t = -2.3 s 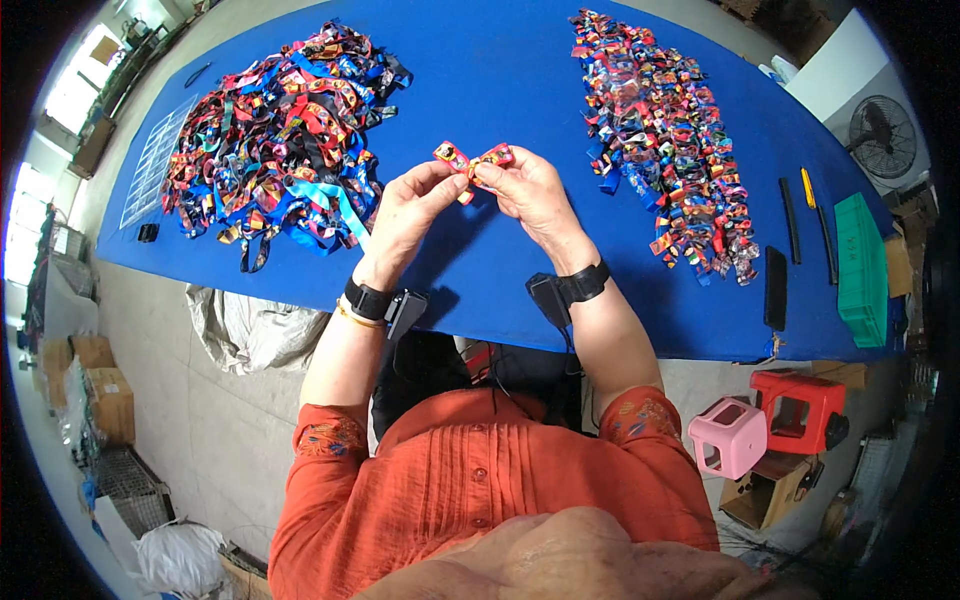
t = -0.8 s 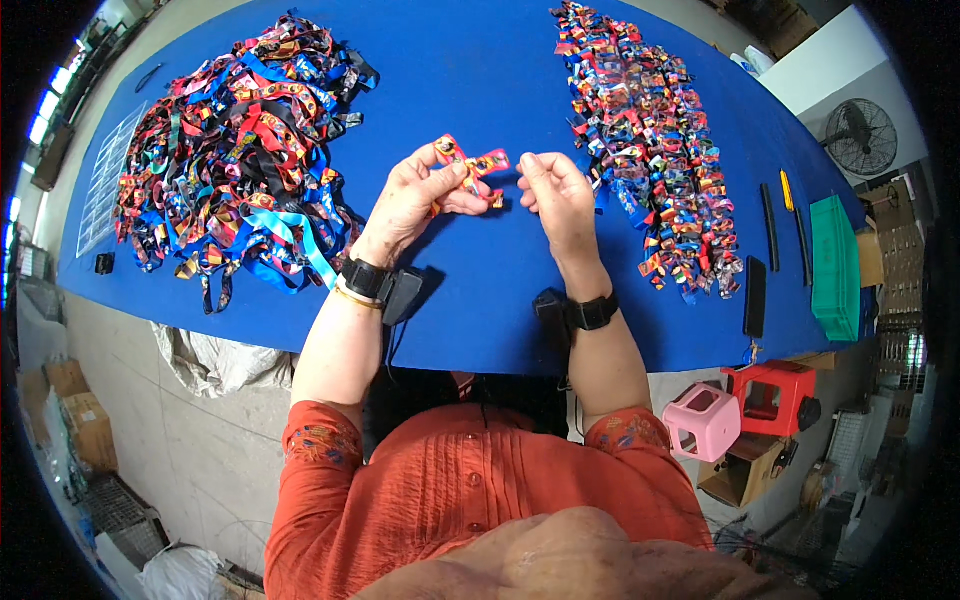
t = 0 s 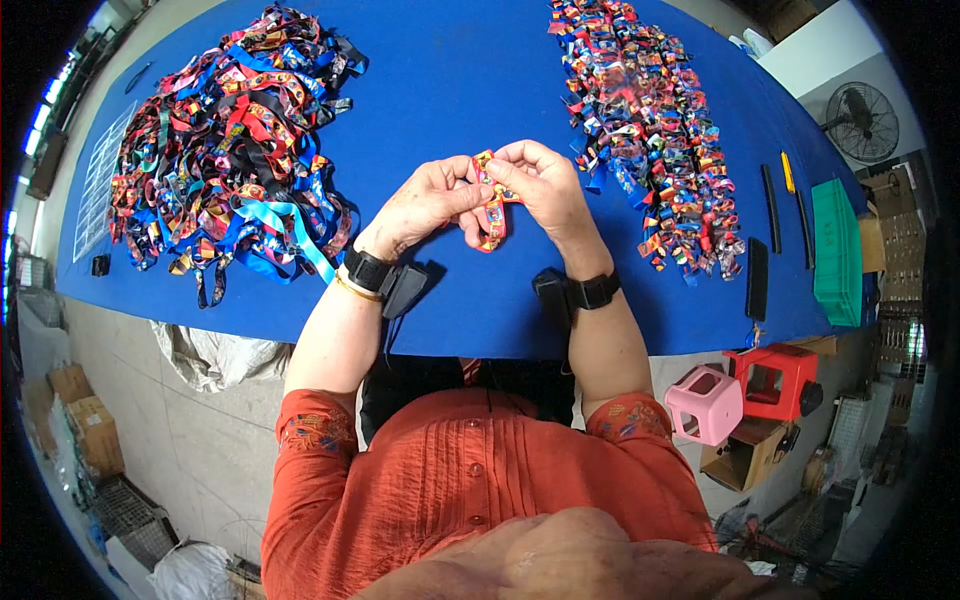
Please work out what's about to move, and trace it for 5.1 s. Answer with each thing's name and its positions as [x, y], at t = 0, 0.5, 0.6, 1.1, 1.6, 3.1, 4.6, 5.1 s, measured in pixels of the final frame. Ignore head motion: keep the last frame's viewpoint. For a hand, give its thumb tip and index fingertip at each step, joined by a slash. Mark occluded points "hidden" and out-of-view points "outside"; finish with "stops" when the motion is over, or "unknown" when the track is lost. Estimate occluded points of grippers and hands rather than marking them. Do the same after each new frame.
red patterned ribbon bow: [494, 192] [494, 185] [487, 176] [487, 165] [496, 157] [466, 153] stops
left hand: [489, 187]/[495, 186] [489, 184]/[493, 185] [482, 174]/[485, 176] [466, 157]/[481, 163] [461, 171]/[479, 155] [459, 151]/[464, 153] [455, 145]/[471, 156] [465, 163]/[470, 164]
right hand: [492, 163]/[489, 163] [499, 155]/[494, 158] [502, 150]/[498, 153] [496, 157]/[494, 158] [506, 147]/[502, 148] [475, 165]/[474, 168] [482, 159]/[480, 165] [474, 160]/[477, 167]

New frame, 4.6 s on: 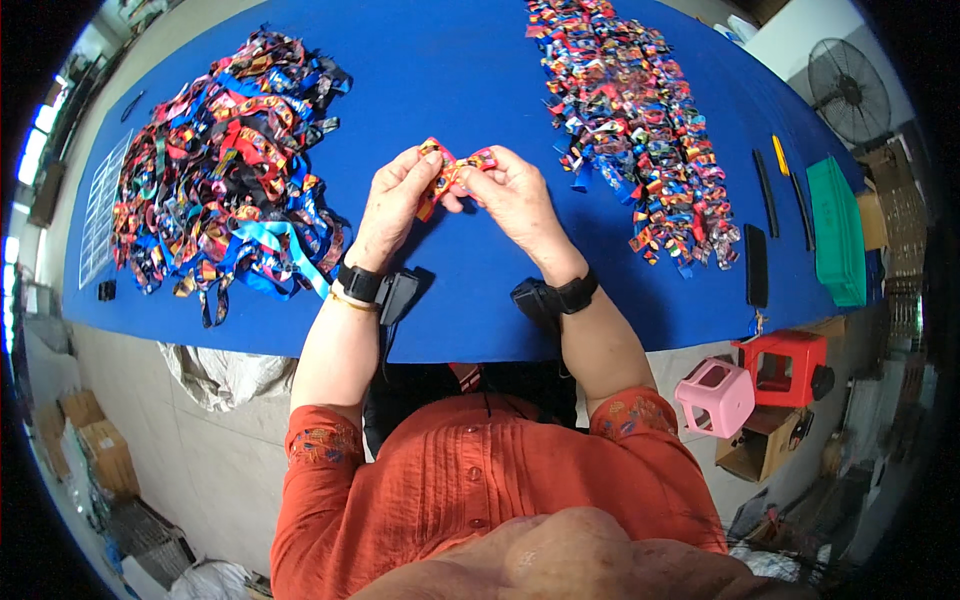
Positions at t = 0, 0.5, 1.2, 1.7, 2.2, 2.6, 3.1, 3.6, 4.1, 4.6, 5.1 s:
left hand: [437, 156]/[454, 165] [448, 173]/[454, 174] [446, 172]/[451, 172] [451, 169]/[456, 172] [451, 177]/[465, 168] [452, 171]/[461, 170] [440, 162]/[448, 166] [429, 157]/[436, 157] [430, 155]/[437, 154] [450, 170]/[451, 169] [455, 173]/[454, 168]

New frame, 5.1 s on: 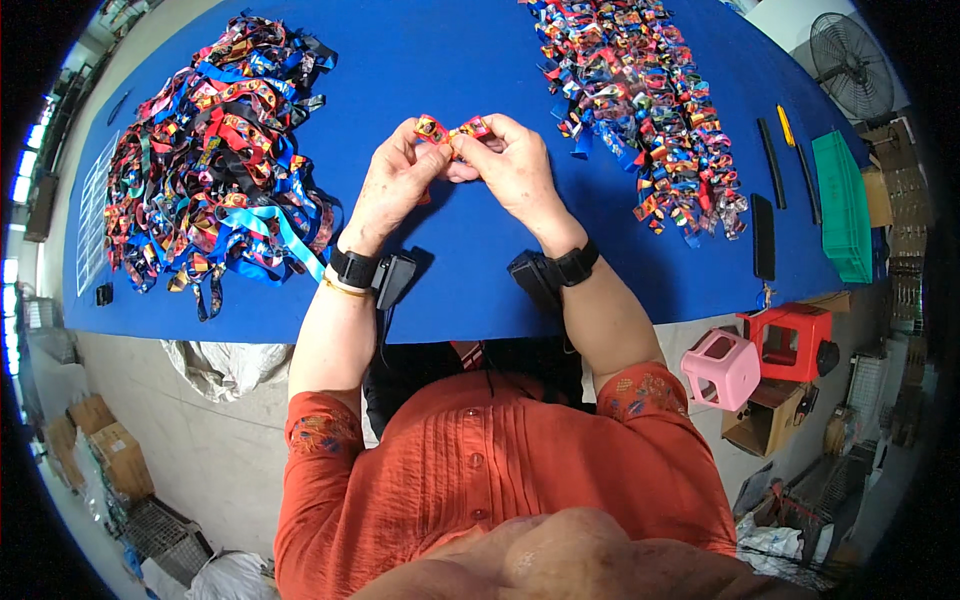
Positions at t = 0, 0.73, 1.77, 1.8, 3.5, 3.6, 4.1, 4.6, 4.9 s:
red patterned ribbon bow: [450, 136] [480, 118] [473, 119] [472, 121] [450, 141] [452, 139] [450, 137] [448, 142] [449, 145]
left hand: [447, 144]/[446, 139] [431, 139]/[427, 88] [451, 129]/[457, 118] [454, 132]/[458, 122] [452, 145]/[452, 139] [448, 145]/[448, 138] [445, 142]/[448, 138] [445, 142]/[445, 142] [448, 149]/[444, 148]
right hand: [457, 137]/[459, 141] [488, 117]/[488, 117] [484, 122]/[481, 122] [484, 123]/[480, 123] [462, 139]/[460, 135] [463, 137]/[460, 134] [458, 137]/[458, 138] stops

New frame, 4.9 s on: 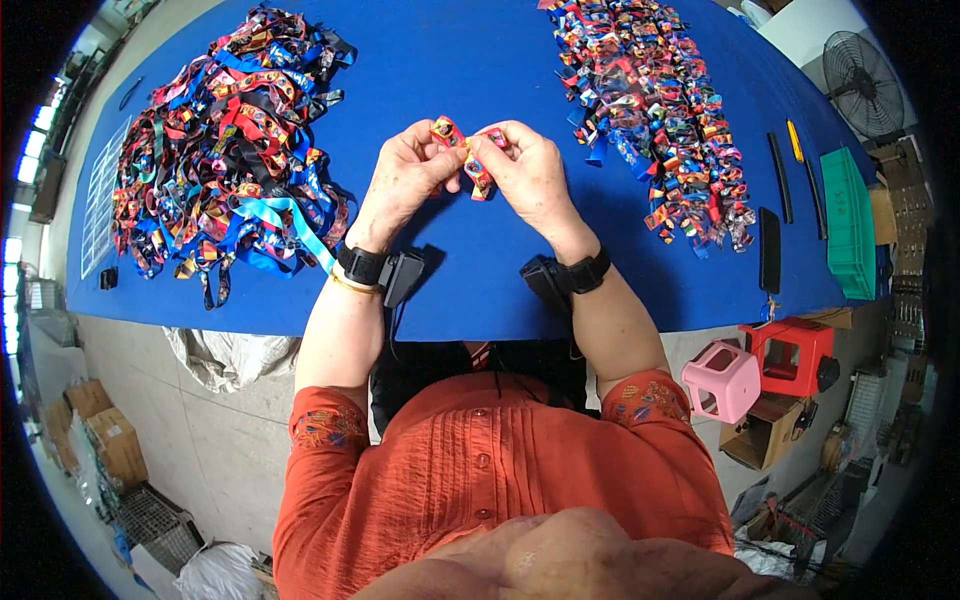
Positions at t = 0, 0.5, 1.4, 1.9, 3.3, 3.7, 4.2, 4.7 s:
red patterned ribbon bow: [466, 145] [465, 145] [597, 212] [619, 179] [552, 225] [558, 230] stops
left hand: [465, 149]/[461, 148] [467, 153]/[462, 150] [479, 162]/[484, 157] [481, 167]/[484, 164] [486, 177]/[487, 180] [516, 270]/[544, 244] [527, 271]/[557, 232] [538, 270]/[558, 230]
right hand: [475, 141]/[473, 144] [474, 145]/[472, 141] [608, 210]/[604, 206] [631, 183]/[632, 177] [564, 225]/[574, 213] [574, 262]/[599, 241] [582, 278]/[586, 263] [589, 280]/[590, 272]

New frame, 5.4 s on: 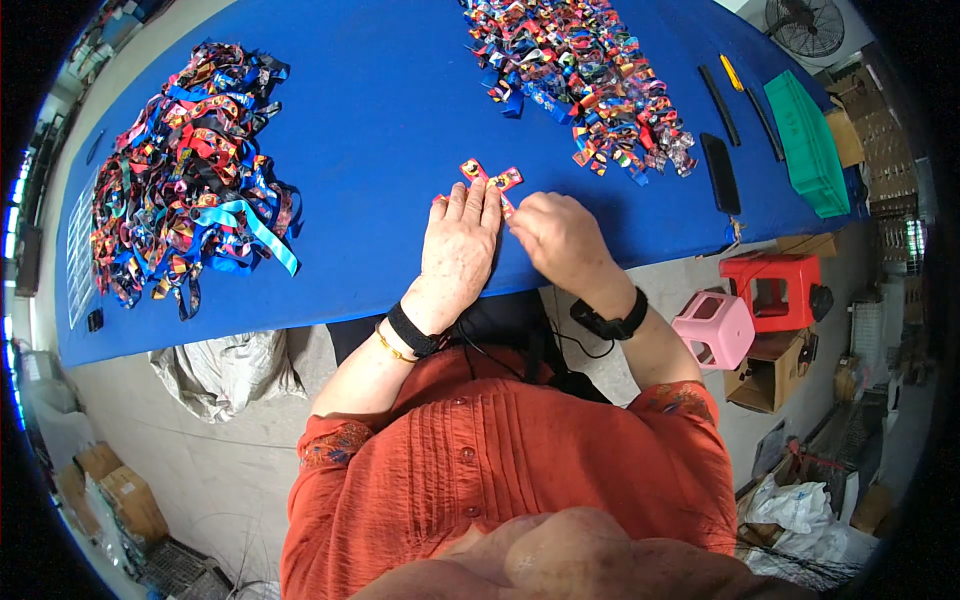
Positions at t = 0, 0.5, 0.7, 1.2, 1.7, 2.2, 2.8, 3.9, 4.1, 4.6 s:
right hand: [520, 224]/[521, 221] [513, 184]/[514, 180] [488, 166]/[498, 157] [471, 164]/[486, 162] [497, 154]/[517, 157] [521, 183]/[518, 172] [524, 176]/[529, 173] [515, 171]/[529, 172] [520, 170]/[529, 160] [538, 241]/[528, 226]

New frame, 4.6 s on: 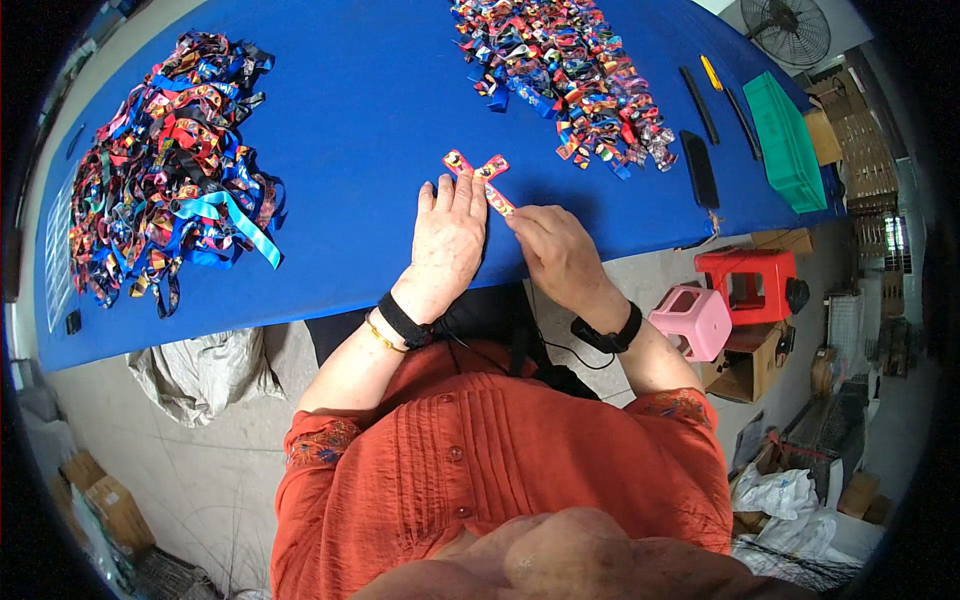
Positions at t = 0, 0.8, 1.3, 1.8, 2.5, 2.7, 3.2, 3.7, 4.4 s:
left hand: [469, 220]/[474, 176] [450, 240]/[453, 195] [424, 262]/[428, 218] [417, 253]/[425, 221] [419, 253]/[429, 220] [420, 255]/[428, 223] [424, 256]/[430, 230] stops
right hand: [524, 233]/[514, 218] [494, 204]/[482, 175] [492, 204]/[481, 172] [471, 206]/[479, 170] [469, 216]/[482, 171] [468, 221]/[482, 173] [467, 229]/[482, 177] [468, 228]/[480, 177] [470, 221]/[480, 176]

